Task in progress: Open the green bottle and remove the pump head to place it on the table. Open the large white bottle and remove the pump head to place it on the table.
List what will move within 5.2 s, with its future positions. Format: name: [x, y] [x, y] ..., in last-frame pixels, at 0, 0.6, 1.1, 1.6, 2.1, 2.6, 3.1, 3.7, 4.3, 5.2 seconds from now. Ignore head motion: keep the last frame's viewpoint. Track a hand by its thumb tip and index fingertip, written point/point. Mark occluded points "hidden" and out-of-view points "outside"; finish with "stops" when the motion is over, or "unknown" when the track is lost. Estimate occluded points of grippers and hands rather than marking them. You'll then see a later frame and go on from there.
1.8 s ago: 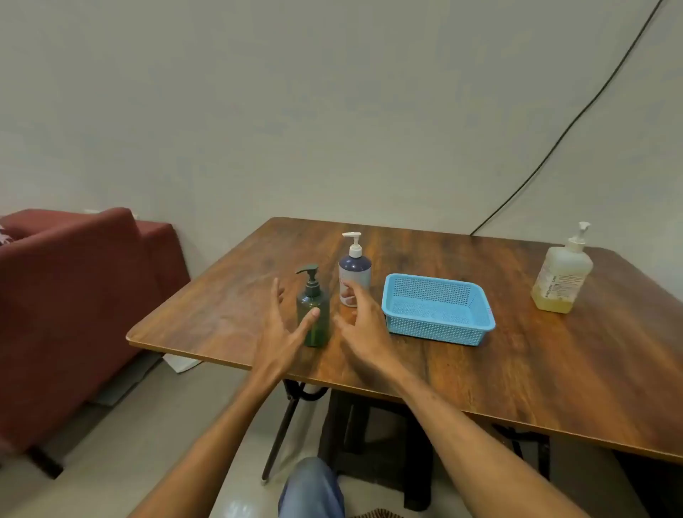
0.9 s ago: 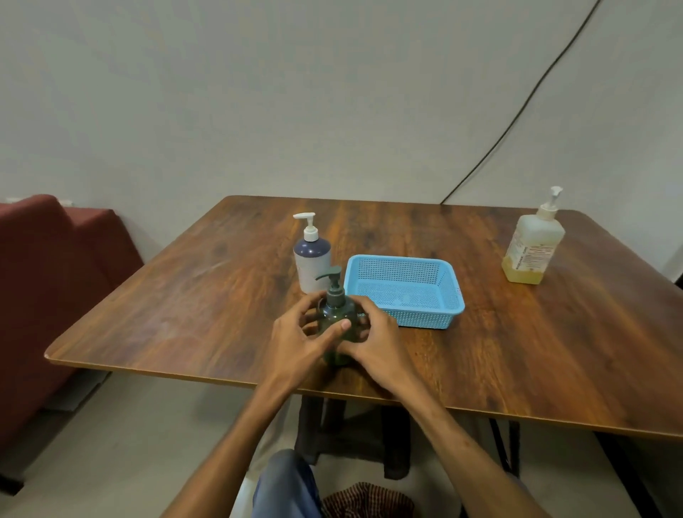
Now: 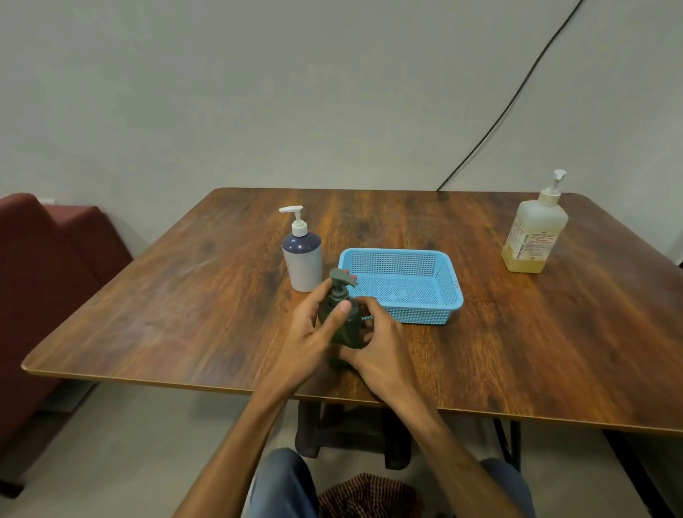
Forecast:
green pump head with yellow tube: [339, 292] [341, 290] [342, 289] [343, 289] [342, 289] [314, 249] [264, 287] [284, 343] [278, 344] [272, 342]
left hand: [347, 303]/[348, 279] [347, 300]/[341, 278] [359, 297]/[343, 278] [356, 300]/[341, 276] [357, 298]/[337, 278] [334, 252]/[305, 232] [279, 293]/[256, 279] [297, 348]/[282, 336] [304, 352]/[281, 331] [471, 228]/[456, 200]
right hand: [327, 343]/[346, 296] [330, 344]/[351, 298] [328, 344]/[351, 297] [329, 344]/[350, 298] [328, 344]/[350, 298] [323, 346]/[350, 300] [322, 347]/[350, 301] [323, 345]/[352, 299] [320, 351]/[362, 294] [512, 224]/[538, 204]

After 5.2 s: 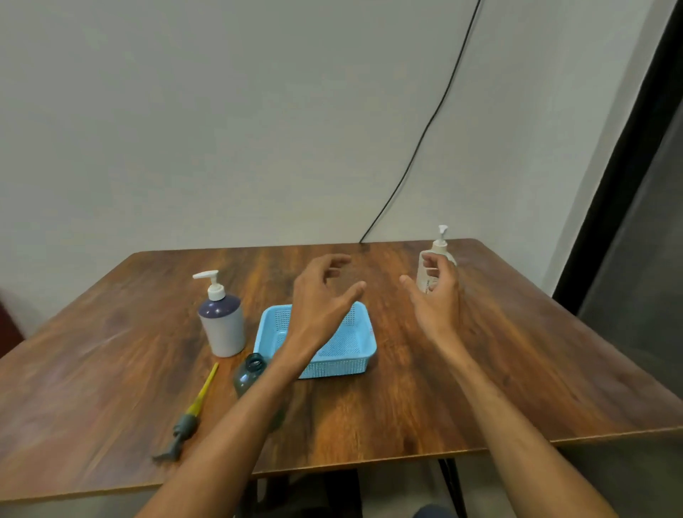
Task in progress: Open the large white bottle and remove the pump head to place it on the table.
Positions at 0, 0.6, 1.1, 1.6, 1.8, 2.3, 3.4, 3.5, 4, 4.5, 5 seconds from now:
large white bottle: [430, 270] [434, 279] [432, 309] [407, 377] stops
white pump head with tube: [440, 245] [440, 245] [441, 265] [414, 330] stops
left hand: [366, 283]/[352, 259] [399, 291]/[386, 272] [388, 303]/[374, 282] [369, 353]/[353, 327] [375, 358]/[359, 334] [432, 390]/[396, 334] [424, 384]/[391, 335] stops
right hand: [403, 275]/[421, 257] [417, 277]/[445, 260] [413, 308]/[439, 284] [383, 379]/[417, 337] [379, 382]/[417, 337] [392, 338]/[413, 326] [393, 330]/[411, 316] [392, 326]/[411, 321] [401, 334]/[408, 314] [406, 336]/[406, 315] [406, 329]/[408, 317]

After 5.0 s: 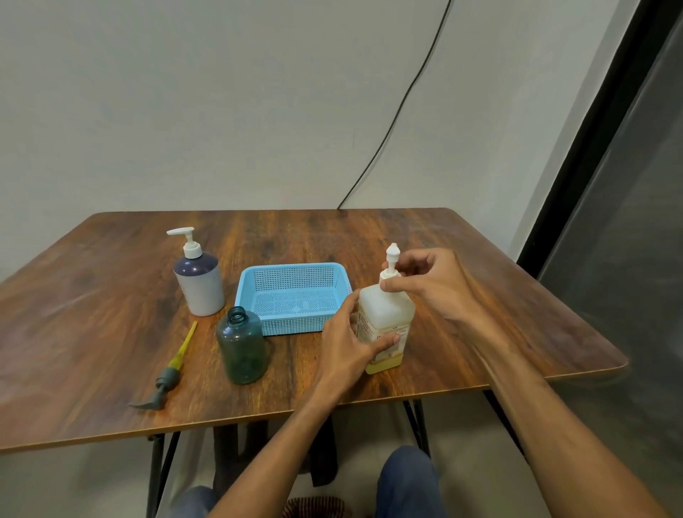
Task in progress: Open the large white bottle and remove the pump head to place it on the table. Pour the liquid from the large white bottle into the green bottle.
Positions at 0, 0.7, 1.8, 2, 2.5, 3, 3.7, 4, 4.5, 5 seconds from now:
green translucent bottle: [242, 346] [242, 346] [242, 346] [242, 346] [242, 346] [242, 346] [242, 340] [245, 336] [265, 328] [272, 329]
large white bottle: [384, 327] [384, 326] [383, 326] [383, 326] [383, 326] [381, 327] [317, 318] [311, 317] [319, 308] [328, 307]
white pump head with tube: [391, 276] [456, 197] [417, 335] [416, 340] [419, 341] [419, 341] [419, 341] [419, 341] [419, 341] hidden
left hand: [398, 334]/[368, 289] [396, 335]/[366, 289] [399, 335]/[364, 288] [399, 336]/[363, 289] [405, 336]/[364, 281] [339, 352]/[312, 312] [271, 352]/[219, 309] [272, 350]/[237, 309] [282, 349]/[252, 294] [286, 352]/[257, 294]
right hand: [385, 283]/[387, 272] [453, 201]/[458, 181] [407, 340]/[417, 316] [408, 347]/[415, 339] [391, 340]/[403, 295] [355, 350]/[381, 302] [293, 346]/[314, 289] [292, 347]/[309, 284] [315, 348]/[324, 279] [332, 344]/[333, 272]

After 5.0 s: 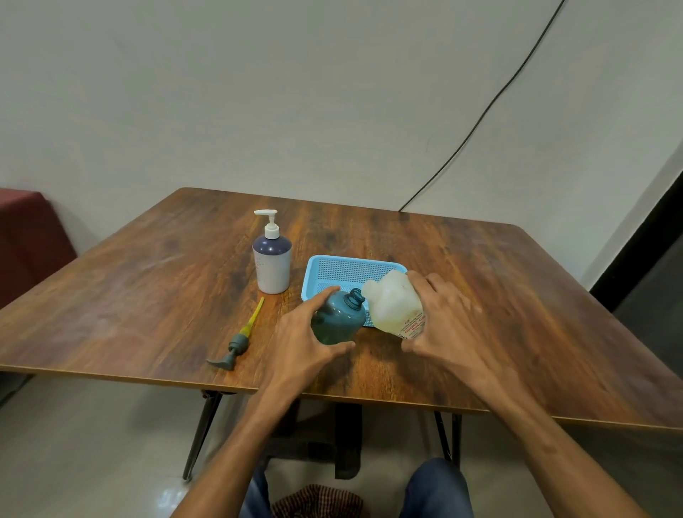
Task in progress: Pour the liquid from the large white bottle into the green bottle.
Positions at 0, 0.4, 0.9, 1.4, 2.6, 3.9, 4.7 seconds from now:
large white bottle: [397, 305] [403, 305] [404, 302] [405, 300] stops
left hand: [353, 341]/[333, 281] [359, 345]/[338, 283] [359, 345]/[339, 285] [359, 347]/[341, 285] [361, 345]/[341, 285] [362, 345]/[344, 286] [365, 345]/[347, 285]
right hand: [397, 343]/[407, 272] [407, 342]/[413, 269] [411, 339]/[416, 262] [411, 335]/[415, 259] [418, 334]/[418, 260] [422, 335]/[419, 260] [423, 336]/[420, 262]

